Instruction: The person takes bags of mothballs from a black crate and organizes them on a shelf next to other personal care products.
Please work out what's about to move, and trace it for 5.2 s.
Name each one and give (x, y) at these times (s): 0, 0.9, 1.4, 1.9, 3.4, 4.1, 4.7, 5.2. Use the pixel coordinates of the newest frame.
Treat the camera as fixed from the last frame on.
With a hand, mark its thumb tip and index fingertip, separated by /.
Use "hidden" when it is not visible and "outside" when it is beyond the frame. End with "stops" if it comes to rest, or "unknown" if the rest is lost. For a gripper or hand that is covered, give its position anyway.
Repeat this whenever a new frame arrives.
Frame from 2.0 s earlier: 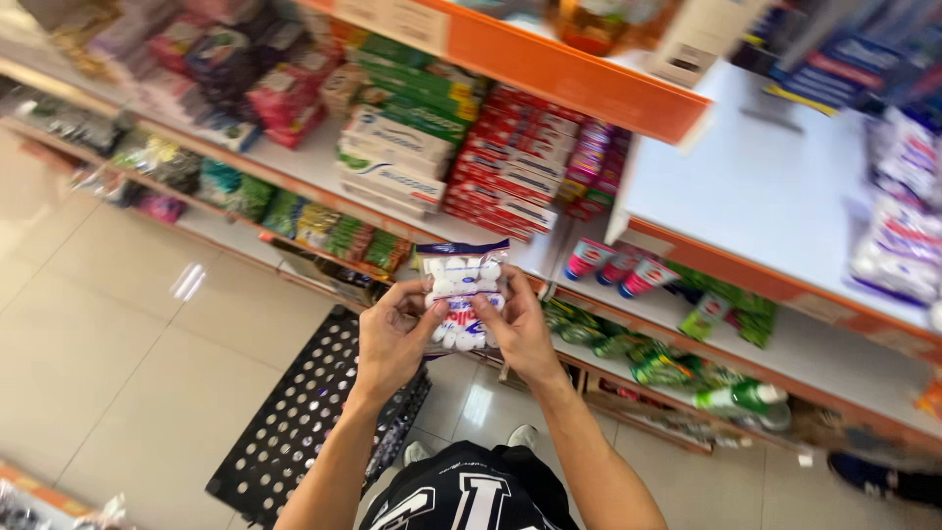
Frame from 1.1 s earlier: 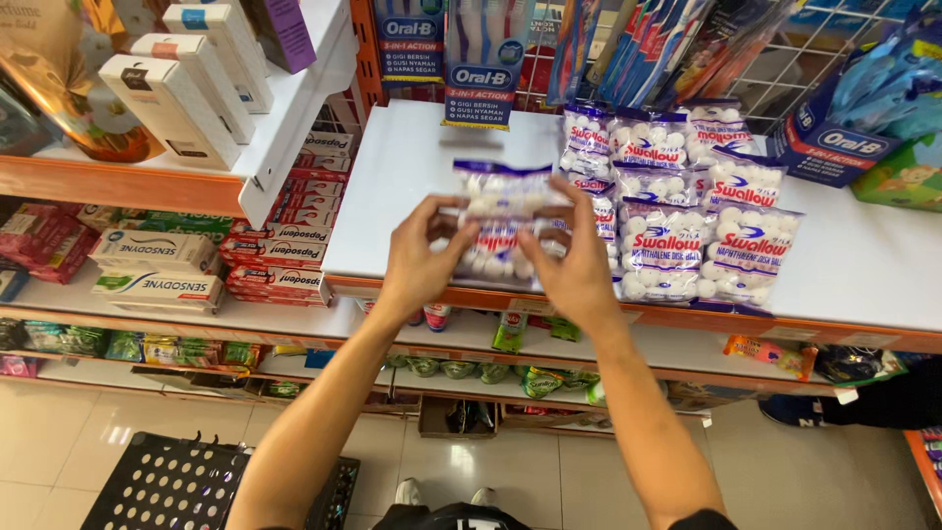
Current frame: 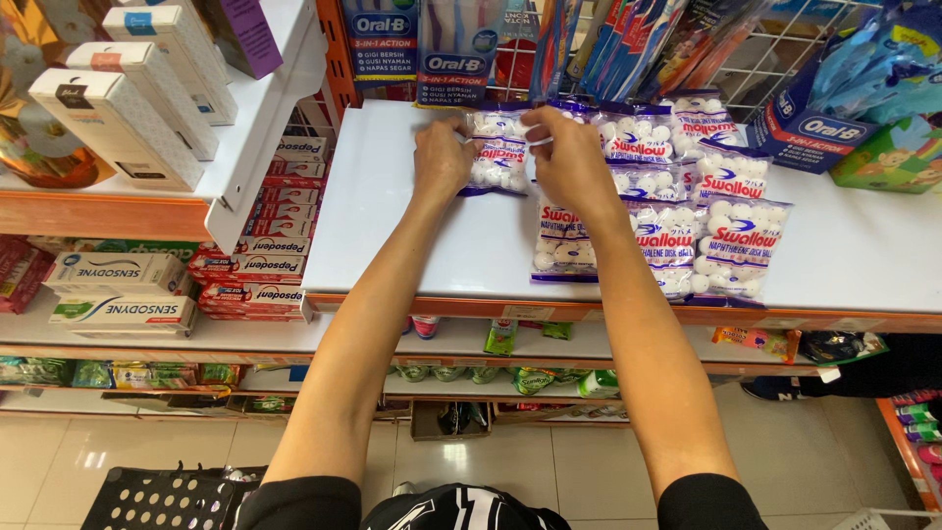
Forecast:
purple and white Swallow mothball bag: (497, 152) (491, 151) (467, 171) stops
left hand: (480, 145)/(472, 138) (468, 184)/(462, 155) (449, 391)/(453, 385) outside outside outside outside outside
right hand: (540, 152)/(521, 123) (493, 194)/(493, 174) (454, 327)/(447, 303) (318, 515)/(301, 512) outside outside outside outside

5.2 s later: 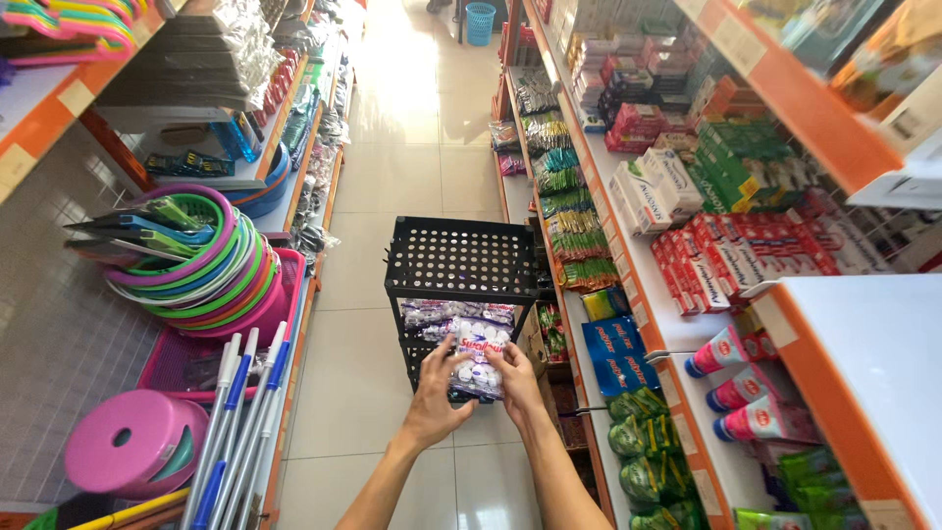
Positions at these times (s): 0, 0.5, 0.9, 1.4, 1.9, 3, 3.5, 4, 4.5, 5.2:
purple and white Swallow mothball bag: (478, 356) (476, 363) (487, 355) (507, 351) (555, 364) outside outside outside outside outside
left hand: (477, 402)/(473, 351) (466, 383)/(456, 338) (472, 375)/(463, 332) (499, 364)/(498, 330) (539, 364)/(547, 343) outside outside outside outside outside
right hand: (486, 351)/(495, 339) (487, 348)/(495, 329) (497, 335)/(505, 328) (518, 319)/(525, 320) (591, 317)/(576, 334) outside outside outside outside outside

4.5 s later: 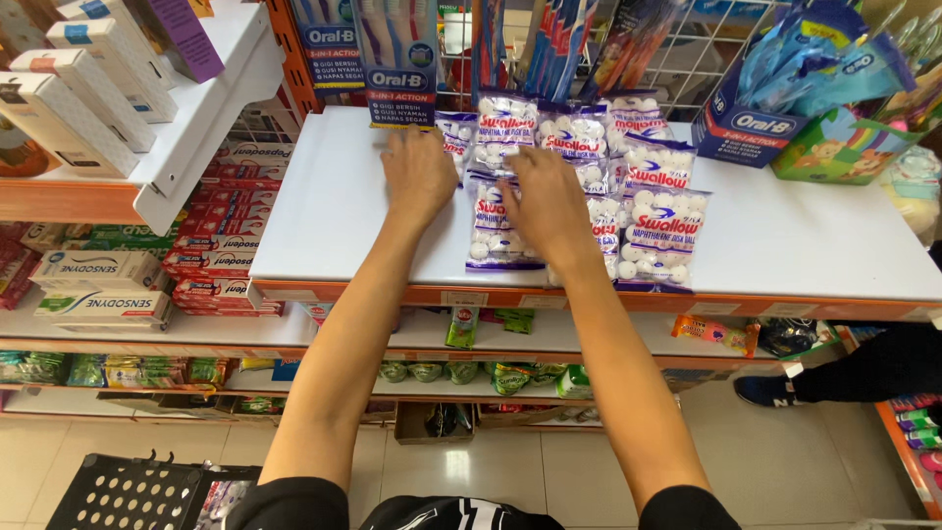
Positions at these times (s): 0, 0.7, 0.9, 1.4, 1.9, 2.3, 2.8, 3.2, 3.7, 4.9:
purple and white Swallow mothball bag: hidden hidden hidden hidden hidden hidden hidden (187, 525) (188, 512) outside
left hand: (445, 156)/(436, 145) (438, 247)/(438, 225) (389, 358)/(394, 351) outside outside outside outside outside outside outside
right hand: (505, 187)/(507, 165) (450, 288)/(454, 274) (416, 351)/(415, 341) (415, 462)/(418, 464) (504, 513)/(506, 522) (393, 499)/(392, 489) outside outside (216, 514)/(196, 519) outside

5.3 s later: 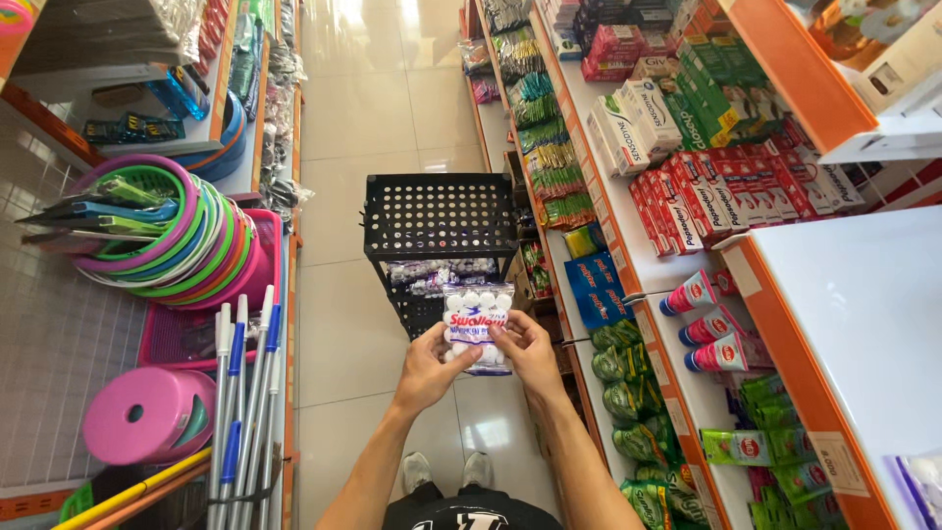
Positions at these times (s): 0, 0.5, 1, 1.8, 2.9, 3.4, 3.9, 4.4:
purple and white Swallow mothball bag: (477, 328) (511, 347) (528, 295) (727, 452) outside outside outside outside
left hand: (490, 350)/(473, 338) (517, 375)/(501, 351) (523, 318)/(517, 304) (684, 462)/(711, 430) outside outside outside (931, 466)/outside
right hand: (485, 329)/(489, 316) (505, 346)/(514, 341) (525, 291)/(531, 294) (758, 474)/(727, 474) outside outside outside (938, 478)/outside

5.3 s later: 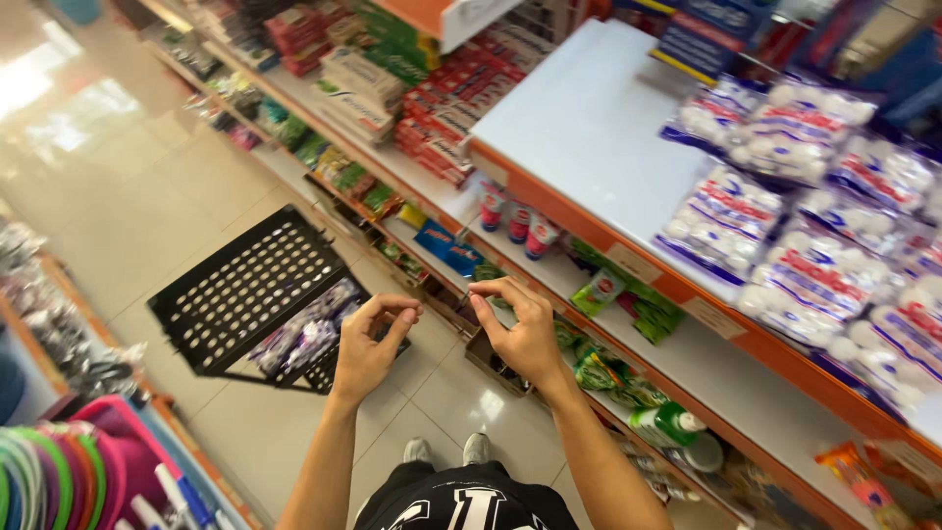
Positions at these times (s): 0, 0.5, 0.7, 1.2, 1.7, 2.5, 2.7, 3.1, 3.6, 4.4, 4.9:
purple and white Swallow mothball bag: hidden hidden hidden hidden (304, 312) (289, 297) (299, 300) (298, 357) (280, 437) outside outside
left hand: (414, 310)/(418, 304) (252, 423)/(254, 412) (215, 465)/(217, 452) (270, 420)/(268, 412) (312, 360)/(293, 352) (319, 345)/(297, 332) (323, 347)/(298, 333) (300, 363)/(292, 356) (298, 442)/(282, 434) outside/(275, 509) outside/(253, 513)
right hand: (472, 296)/(467, 290) (312, 357)/(304, 355) (279, 389)/(271, 387) (297, 377)/(292, 373) (313, 329)/(312, 323) (299, 294)/(305, 288) (312, 288)/(317, 284) (323, 352)/(328, 351) (286, 440)/(287, 428) (248, 528)/(254, 509) outside/(239, 514)

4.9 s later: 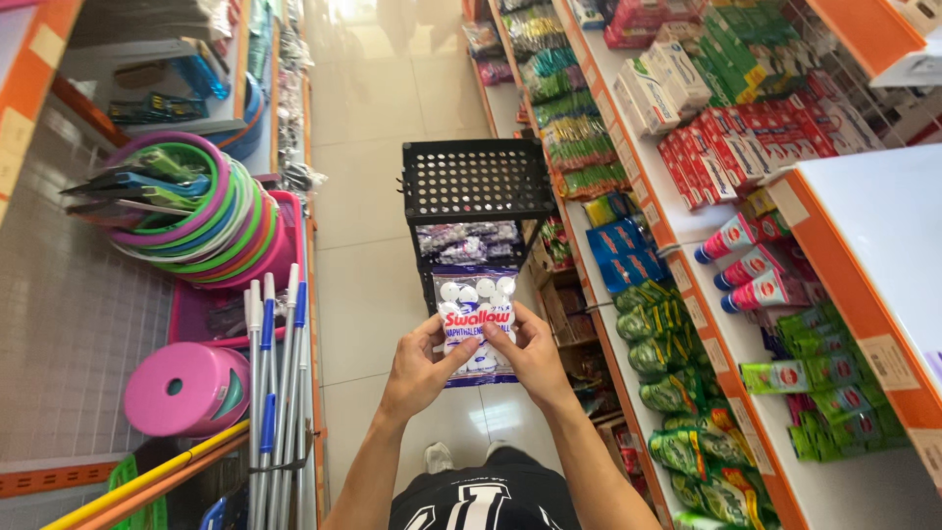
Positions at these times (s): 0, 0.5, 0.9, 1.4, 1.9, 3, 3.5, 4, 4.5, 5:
purple and white Swallow mothball bag: (477, 324) (523, 276) (595, 251) (632, 206) (679, 268) outside outside stops
left hand: (489, 343)/(476, 327) (529, 293)/(514, 288) (592, 270)/(578, 265) (626, 232)/(619, 226) (661, 279)/(671, 275) outside outside outside outside outside
right hand: (477, 325)/(480, 318) (524, 282)/(523, 273) (592, 253)/(592, 248) (622, 211)/(626, 210) (674, 285)/(683, 279) outside outside outside outside outside

